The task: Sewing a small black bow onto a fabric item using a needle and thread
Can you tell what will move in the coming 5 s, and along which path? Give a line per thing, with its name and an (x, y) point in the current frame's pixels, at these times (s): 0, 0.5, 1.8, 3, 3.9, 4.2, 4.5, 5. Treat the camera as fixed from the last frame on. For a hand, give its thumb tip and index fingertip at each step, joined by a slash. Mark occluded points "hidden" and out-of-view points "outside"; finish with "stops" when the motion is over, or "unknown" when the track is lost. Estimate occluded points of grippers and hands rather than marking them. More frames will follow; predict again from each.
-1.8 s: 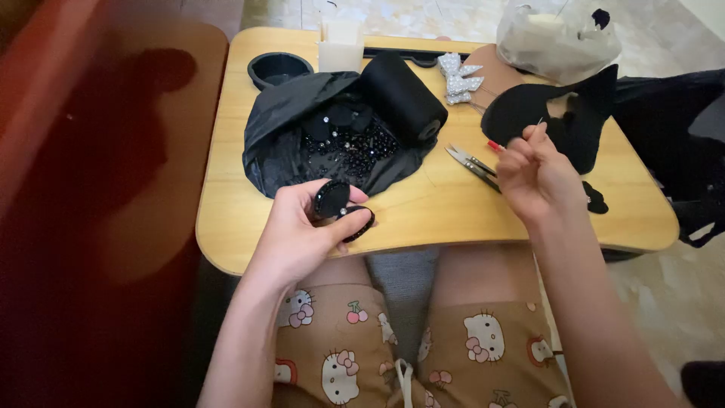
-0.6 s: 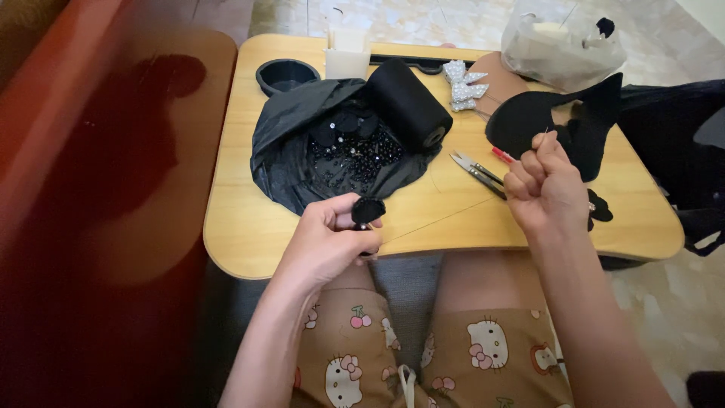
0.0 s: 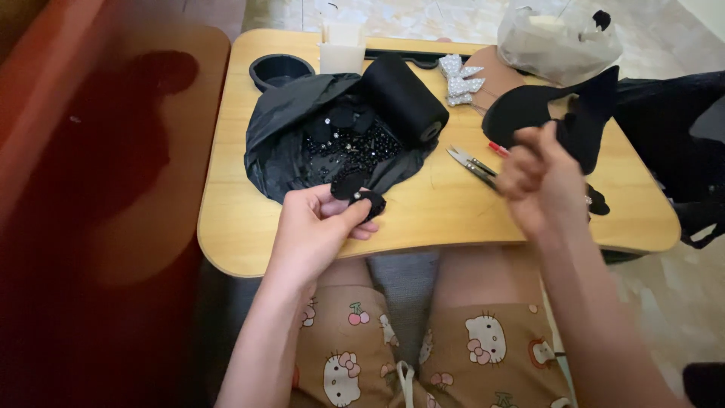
small black beaded bow: (358, 195) (375, 202) (349, 196) (349, 193) (351, 193) stops
sewing needle with thread: hidden hidden hidden (394, 172) (383, 183) stops
left hand: (366, 207)/(370, 206) (379, 219)/(381, 195) (372, 204)/(367, 191) (352, 183)/(356, 180) (357, 184)/(359, 179) stops
right hand: (554, 121)/(528, 136) (385, 201)/(385, 198) (436, 169)/(411, 178) (406, 175)/(401, 169) (398, 179)/(392, 184) (397, 182)/(391, 185) (395, 187)/(388, 184) (391, 189)/(387, 185)

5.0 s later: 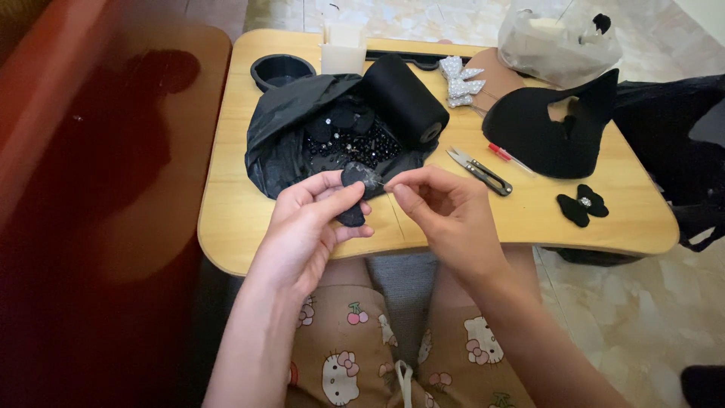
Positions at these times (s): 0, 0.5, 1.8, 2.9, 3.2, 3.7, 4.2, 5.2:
small black beaded bow: (356, 194) (352, 196) (338, 177) (355, 188) (349, 188) (343, 202) (329, 185) (348, 201)
sewing needle with thread: (381, 186) hidden (383, 182) (411, 161) (474, 143) (563, 118) (512, 134) (376, 178)
left hand: (360, 185)/(363, 180) (374, 198)/(368, 188) (348, 180)/(348, 171) (365, 195)/(367, 184) (362, 191)/(360, 183) (354, 211)/(358, 205) (336, 189)/(339, 186) (352, 204)/(358, 202)
right hand: (391, 190)/(386, 186) (376, 186)/(375, 171) (391, 204)/(380, 167) (408, 175)/(396, 176) (463, 148)/(457, 146) (565, 129)/(559, 123) (477, 162)/(471, 138) (391, 182)/(387, 179)

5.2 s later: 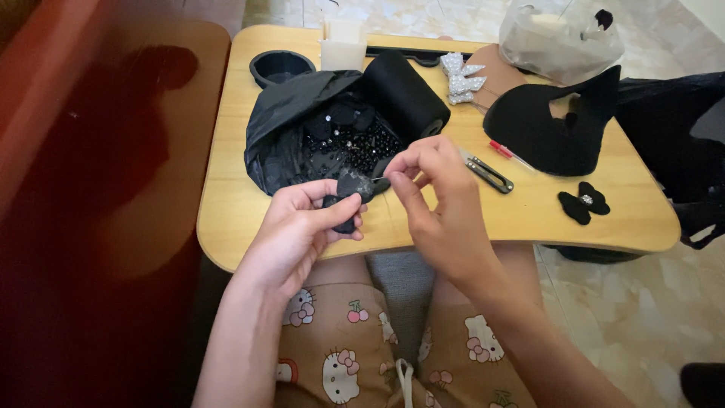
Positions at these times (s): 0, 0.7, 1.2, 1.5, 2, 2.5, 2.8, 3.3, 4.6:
small black beaded bow: (349, 201) (351, 200) (352, 199) (350, 202) (351, 201) (351, 203) (348, 201) (344, 200) (336, 192)
left hand: (353, 203)/(359, 201) (357, 205)/(361, 203) (359, 205)/(365, 201) (357, 204)/(363, 204) (357, 206)/(362, 203) (357, 206)/(363, 200) (358, 206)/(365, 200) (357, 200)/(364, 197) (340, 188)/(345, 191)
right hand: (393, 182)/(389, 179) (390, 189)/(386, 189) (391, 192)/(384, 186) (415, 180)/(407, 178) (414, 179)/(406, 176) (399, 188)/(395, 183) (383, 196)/(377, 180) (375, 204)/(364, 189) (390, 213)/(382, 215)

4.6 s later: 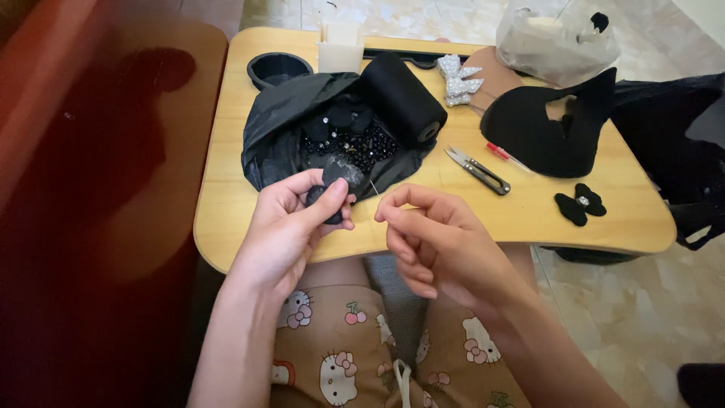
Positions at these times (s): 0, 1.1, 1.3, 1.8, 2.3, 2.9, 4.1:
left hand: (340, 188)/(345, 191) (346, 191)/(347, 194) (345, 190)/(347, 193) (348, 194)/(351, 196) (348, 192)/(357, 191) (340, 184)/(350, 184) (353, 170)/(356, 183)
right hand: (391, 213)/(382, 215) (391, 211)/(386, 217) (391, 211)/(386, 218) (390, 202)/(376, 196) (407, 168)/(362, 171) (366, 242)/(355, 177) (493, 182)/(499, 204)

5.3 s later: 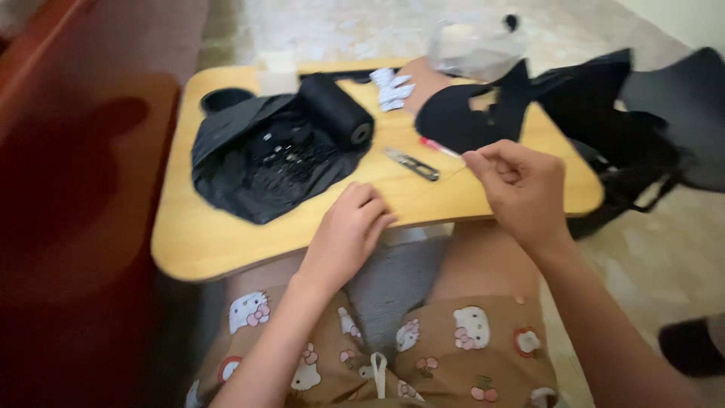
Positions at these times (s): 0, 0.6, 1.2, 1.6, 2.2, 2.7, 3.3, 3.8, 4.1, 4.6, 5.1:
left hand: (399, 216)/(383, 221) (367, 206)/(359, 210) (339, 188)/(340, 190) (338, 190)/(335, 193) (326, 203)/(323, 205) (329, 208)/(325, 209) (332, 207)/(328, 209) (336, 208)/(329, 211) (337, 211)/(330, 212) (329, 209)/(326, 211) (336, 212)/(329, 215)
right hand: (472, 158)/(472, 166) (456, 152)/(462, 164) (365, 165)/(370, 166) (355, 173)/(363, 175) (369, 352)/(364, 358) outside/(357, 404) outside (336, 366)/(335, 392) (323, 272)/(319, 276) outside (318, 344)/(313, 354)

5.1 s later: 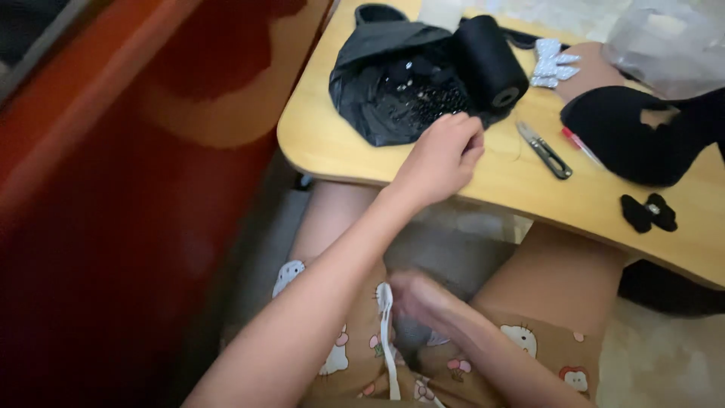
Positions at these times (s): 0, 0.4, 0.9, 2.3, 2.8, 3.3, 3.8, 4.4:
metal thread snips: (545, 151) (545, 151) (545, 151) (545, 151) (585, 118) (494, 142) (494, 140) (501, 144)
left hand: (479, 153)/(471, 153) (478, 152)/(472, 153) (478, 152)/(471, 153) (473, 134)/(469, 136) (464, 118)/(466, 119) (469, 113)/(465, 121) (470, 111)/(466, 118) (463, 114)/(470, 113)
right hand: (389, 275)/(381, 282) (416, 354)/(430, 356) (506, 237)/(525, 223) (540, 155)/(536, 164) (603, 129)/(600, 131) (489, 141)/(497, 163) (477, 147)/(494, 165) (490, 144)/(501, 166)

